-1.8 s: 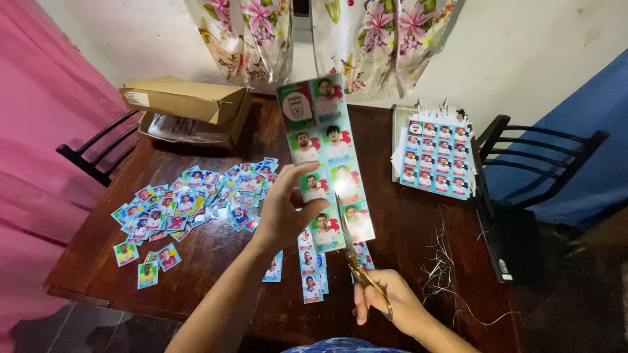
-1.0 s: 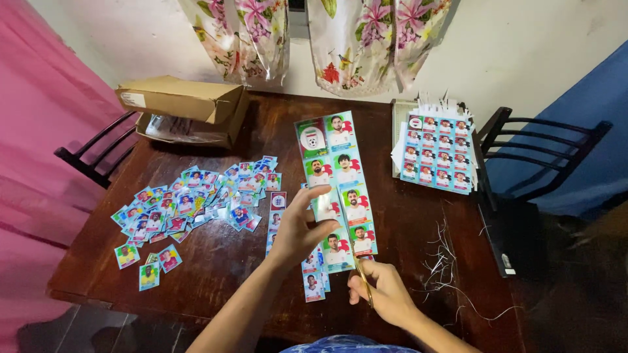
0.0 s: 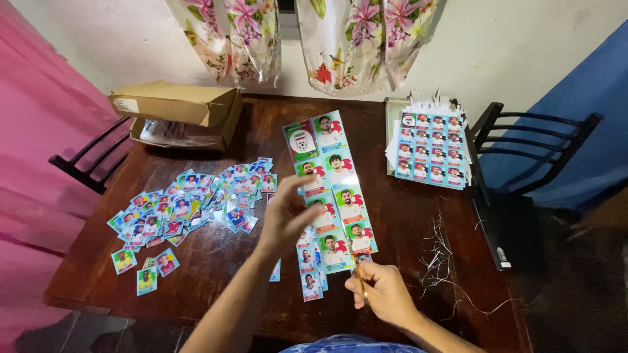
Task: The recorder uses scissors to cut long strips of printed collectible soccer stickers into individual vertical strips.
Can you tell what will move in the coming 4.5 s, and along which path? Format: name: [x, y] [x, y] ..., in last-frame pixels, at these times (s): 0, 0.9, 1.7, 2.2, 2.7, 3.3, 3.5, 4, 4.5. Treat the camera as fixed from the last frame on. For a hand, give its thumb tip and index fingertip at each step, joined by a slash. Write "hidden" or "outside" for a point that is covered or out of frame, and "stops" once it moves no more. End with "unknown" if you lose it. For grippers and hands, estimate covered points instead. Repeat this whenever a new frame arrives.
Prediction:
gold-handled scissors: [355, 263] [357, 250] [354, 254] [351, 233] [353, 238] [354, 243] stops
green Iran team sticker sheet: [331, 190] [339, 206] [334, 209] [341, 219] [341, 230] [341, 231] [341, 231] [337, 234] [334, 239]
left hand: [322, 210]/[314, 179] [330, 218]/[327, 189] [321, 197]/[320, 173] [330, 216]/[328, 191] [332, 221]/[331, 196] [333, 224]/[331, 196] [331, 224]/[331, 197] [331, 226]/[329, 200] [330, 228]/[328, 203]
right hand: [347, 280]/[355, 289] [348, 269]/[349, 271] [347, 271]/[353, 278] [351, 261]/[353, 270] [351, 255]/[342, 261] [347, 261]/[350, 266] [344, 262]/[350, 267] [344, 262]/[358, 270] [341, 260]/[348, 268]

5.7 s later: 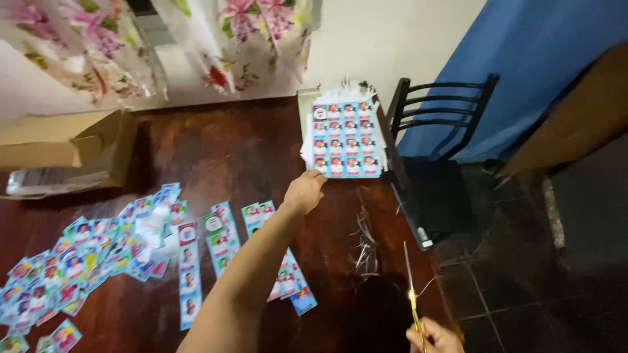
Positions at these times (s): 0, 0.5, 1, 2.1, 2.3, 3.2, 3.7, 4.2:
gold-handled scissors: [413, 302] [420, 291] [426, 280] [298, 242] [305, 228] [337, 184] [329, 219] [301, 265]
light blue Iraq team sticker sheet: [345, 139] [348, 133] [363, 124] [185, 283] [230, 287] [261, 219] [202, 191] [200, 176]
left hand: [321, 194]/[322, 179] [334, 172]/[336, 151] [339, 155]/[339, 155] [193, 294]/[193, 291] [193, 305]/[190, 298] [164, 317]/[168, 286] [198, 225]/[192, 214] [198, 214]/[184, 194]

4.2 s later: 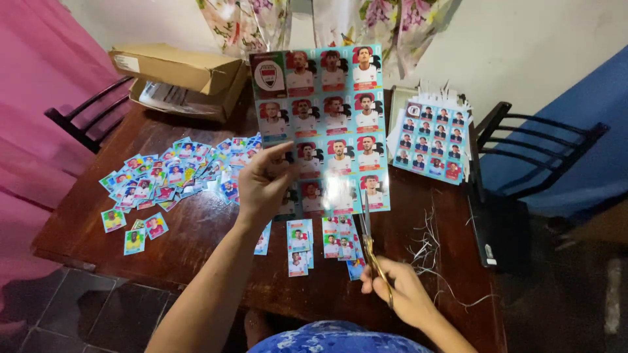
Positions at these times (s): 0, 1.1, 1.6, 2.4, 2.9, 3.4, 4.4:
light blue Iraq team sticker sheet: [320, 132] [331, 136] [332, 135] [327, 133] [327, 133] [320, 145] [324, 176]
left hand: [296, 169]/[291, 147] [306, 173]/[299, 150] [306, 174]/[298, 151] [301, 175]/[293, 152] [300, 176]/[294, 153] [293, 182]/[286, 159] [297, 213]/[296, 180]
right hand: [371, 281]/[366, 280] [391, 277]/[364, 278] [392, 278]/[365, 278] [373, 277]/[368, 280] [367, 277]/[369, 281] [372, 282]/[372, 290] [366, 271]/[363, 279]

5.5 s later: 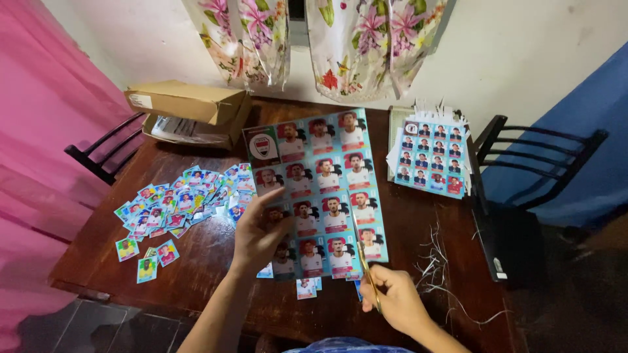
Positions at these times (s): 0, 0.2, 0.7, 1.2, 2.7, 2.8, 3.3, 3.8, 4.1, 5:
gold-handled scissors: [362, 257] [362, 256] [361, 252] [363, 257] [359, 244] [358, 242] [355, 226] [388, 237] [368, 260] [370, 253]
light blue Iraq team sticker sheet: [317, 194] [310, 201] [321, 226] [325, 225] [324, 239] [323, 240] [306, 229] [307, 165] [322, 144] [332, 146]
left hand: [293, 221]/[284, 191] [289, 223]/[280, 195] [300, 248]/[294, 217] [302, 248]/[296, 218] [303, 260]/[298, 230] [303, 260]/[298, 231] [294, 244]/[288, 222] [306, 213]/[299, 184] [321, 196]/[312, 165] [330, 202]/[321, 168]
right hand: [362, 284]/[366, 291] [370, 274]/[367, 291] [354, 262]/[354, 272] [355, 270]/[358, 280] [349, 251]/[355, 262] [348, 250]/[354, 263] [345, 250]/[348, 258] [381, 271]/[381, 272] [374, 295]/[367, 296] [383, 288]/[367, 292]

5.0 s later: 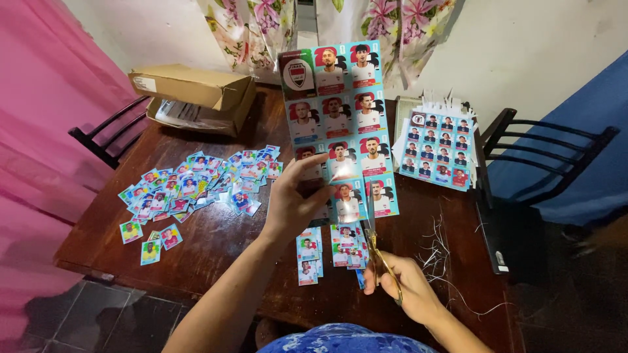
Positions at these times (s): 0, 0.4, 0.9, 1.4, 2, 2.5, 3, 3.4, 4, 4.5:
gold-handled scissors: [373, 243] [373, 244] [372, 244] [373, 244] [372, 247] [368, 244] [367, 251] [365, 252] [366, 254] [359, 239]
light blue Iraq team sticker sheet: [338, 135] [338, 136] [338, 136] [336, 135] [332, 136] [325, 145] [333, 175] [330, 177] [330, 182] [329, 205]
left hand: [334, 192]/[327, 157] [334, 193]/[328, 159] [335, 193]/[329, 159] [335, 193]/[328, 160] [331, 193]/[323, 160] [324, 198]/[317, 166] [330, 225]/[324, 192] [327, 226]/[321, 193] [318, 217]/[308, 182] [310, 220]/[305, 191]
right hand: [386, 278]/[369, 283] [385, 277]/[369, 281] [384, 277]/[368, 280] [372, 277]/[371, 283] [369, 275]/[372, 282] [380, 272]/[373, 287] [363, 266]/[360, 275] [358, 270]/[359, 277] [359, 271]/[366, 283] [369, 262]/[367, 280]

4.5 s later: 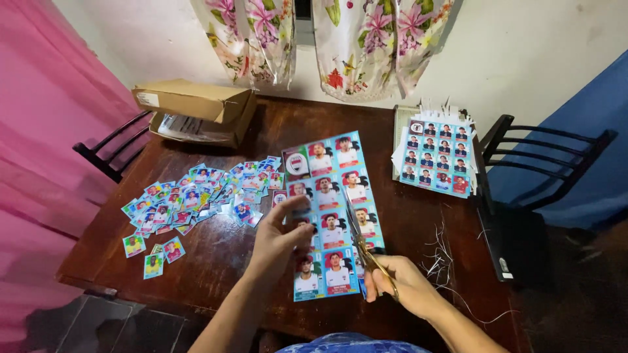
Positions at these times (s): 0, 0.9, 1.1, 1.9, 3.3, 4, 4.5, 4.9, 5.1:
gold-handled scissors: [361, 247] [367, 261] [368, 262] [368, 244] [352, 234] [360, 268] [371, 250] [376, 251] [376, 251]
light blue Iraq team sticker sheet: [331, 214] [340, 228] [339, 228] [344, 237] [326, 237] [313, 146] [341, 132] [350, 132] [351, 133]
left hand: [311, 230]/[306, 201] [323, 249]/[318, 215] [324, 249]/[318, 215] [327, 254]/[322, 220] [320, 270]/[319, 244] [319, 204]/[312, 169] [344, 205]/[338, 168] [352, 206]/[348, 167] [353, 206]/[349, 168]
right hand: [371, 271]/[370, 288] [359, 277]/[366, 286] [358, 278]/[365, 287] [362, 259]/[367, 267] [345, 238]/[352, 252] [362, 295]/[364, 300] [379, 283]/[371, 290] [389, 283]/[375, 292] [390, 284]/[375, 292]

